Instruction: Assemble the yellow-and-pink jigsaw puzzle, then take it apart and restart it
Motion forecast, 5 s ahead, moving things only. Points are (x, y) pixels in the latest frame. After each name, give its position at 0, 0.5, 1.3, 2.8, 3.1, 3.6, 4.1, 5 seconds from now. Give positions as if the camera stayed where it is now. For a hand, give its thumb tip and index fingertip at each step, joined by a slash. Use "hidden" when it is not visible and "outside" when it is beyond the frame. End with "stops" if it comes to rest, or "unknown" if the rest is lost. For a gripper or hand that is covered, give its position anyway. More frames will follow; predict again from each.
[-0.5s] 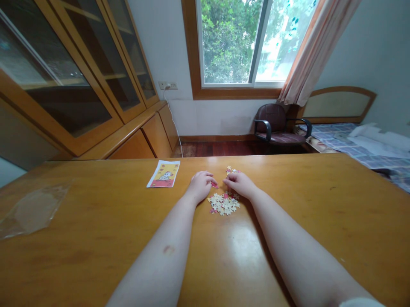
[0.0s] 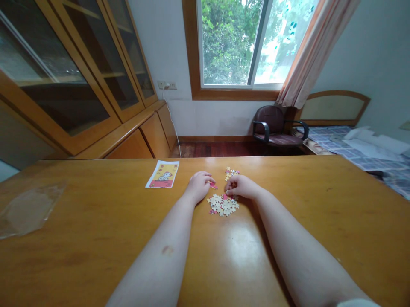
left hand: (207, 183)/(215, 184) (208, 183)/(215, 181) (214, 186)/(211, 174) (210, 187)/(221, 190) (213, 185)/(219, 184) (217, 188)/(218, 187) (212, 181)/(214, 182) (211, 184)/(216, 184)
right hand: (226, 193)/(227, 193) (222, 187)/(221, 188) (225, 182)/(225, 170) (228, 180)/(221, 179) (220, 191)/(221, 187) (220, 190)/(222, 188) (221, 189)/(223, 188) (227, 184)/(222, 186)

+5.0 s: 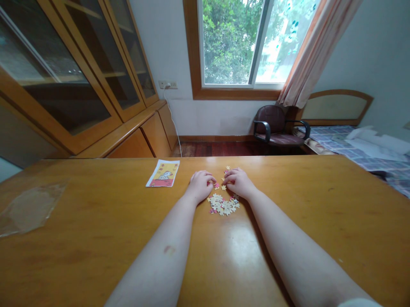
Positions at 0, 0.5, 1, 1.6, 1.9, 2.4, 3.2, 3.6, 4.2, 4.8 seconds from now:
yellow jigsaw piece: (224, 188) (217, 187) (214, 184) stops
pink jigsaw piece: hidden hidden hidden hidden hidden hidden hidden (231, 198) (229, 195) (223, 183)
left hand: (212, 183)/(216, 184) (212, 183)/(219, 184) (208, 182)/(214, 184) (204, 178)/(211, 176) (204, 178)/(210, 176) (204, 178)/(210, 175) (203, 178)/(210, 175) (203, 178)/(210, 175) (204, 178)/(211, 177) (210, 181)/(217, 181)
right hand: (228, 183)/(223, 185) (226, 186)/(219, 189) (229, 171)/(234, 184) (241, 191)/(244, 189) (240, 200)/(234, 192) (242, 183)/(239, 182) (242, 187)/(241, 184) (234, 197)/(230, 197) (234, 193)/(228, 192) (227, 183)/(225, 185)

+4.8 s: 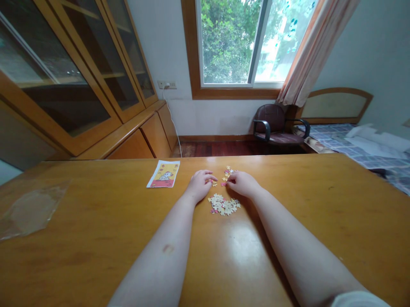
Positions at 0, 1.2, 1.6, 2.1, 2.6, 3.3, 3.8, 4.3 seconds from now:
pink jigsaw piece: (224, 183) (212, 183) stops
right hand: (228, 182)/(226, 185) (236, 190)/(238, 189) (234, 190)/(234, 186) (235, 191)/(233, 188) (234, 191)/(234, 187) (237, 185)/(233, 186) (236, 179)/(234, 181) (231, 192)/(228, 188)

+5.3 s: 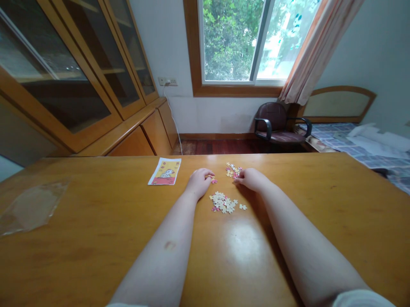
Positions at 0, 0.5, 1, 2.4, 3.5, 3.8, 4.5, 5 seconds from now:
left hand: (209, 177)/(214, 176) (209, 177)/(214, 177) (209, 177)/(214, 176) (209, 177)/(214, 176) (212, 183)/(220, 184) (209, 181)/(217, 184) (209, 178)/(216, 178) (209, 177)/(216, 179)
right hand: (235, 182)/(240, 183) (236, 189)/(236, 187) (235, 193)/(235, 191) (231, 186)/(232, 185) (231, 200)/(227, 195) (229, 182)/(230, 183) (233, 212)/(231, 205) (229, 182)/(230, 183)

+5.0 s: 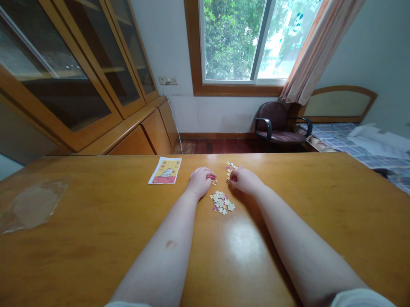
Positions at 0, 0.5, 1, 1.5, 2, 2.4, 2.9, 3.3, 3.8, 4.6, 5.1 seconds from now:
left hand: (210, 177)/(216, 178) (212, 181)/(220, 184) (209, 179)/(217, 180) (209, 178)/(216, 179) (210, 178)/(217, 179) (209, 178)/(216, 179) (212, 182)/(219, 185) (210, 181)/(217, 182) (209, 179)/(217, 181) (212, 182)/(221, 186) (209, 179)/(217, 182)
right hand: (230, 182)/(231, 182) (226, 188)/(225, 187) (223, 199)/(221, 194) (234, 173)/(232, 174) (222, 193)/(222, 190) (220, 193)/(219, 194) (220, 191)/(218, 191) (217, 201)/(214, 199) (236, 175)/(238, 174) (225, 183)/(223, 185) (230, 205)/(224, 201)

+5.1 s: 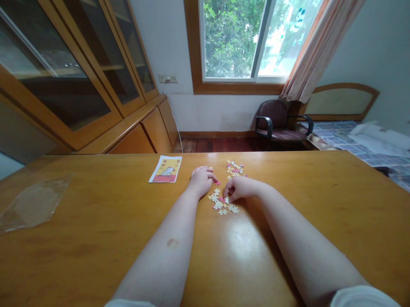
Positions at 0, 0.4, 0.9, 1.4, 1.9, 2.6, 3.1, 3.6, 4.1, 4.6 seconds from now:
cream-backed jigsaw piece: hidden hidden hidden hidden (231, 202) (231, 200) (223, 181) (220, 182) hidden hidden
right hand: (231, 203)/(225, 199) (227, 185)/(227, 185) (234, 208)/(231, 199) (232, 207)/(229, 203) (227, 182)/(224, 183) (233, 207)/(232, 200) (225, 182)/(224, 182) (223, 186)/(222, 184) (220, 192)/(216, 193) (220, 192)/(223, 184)

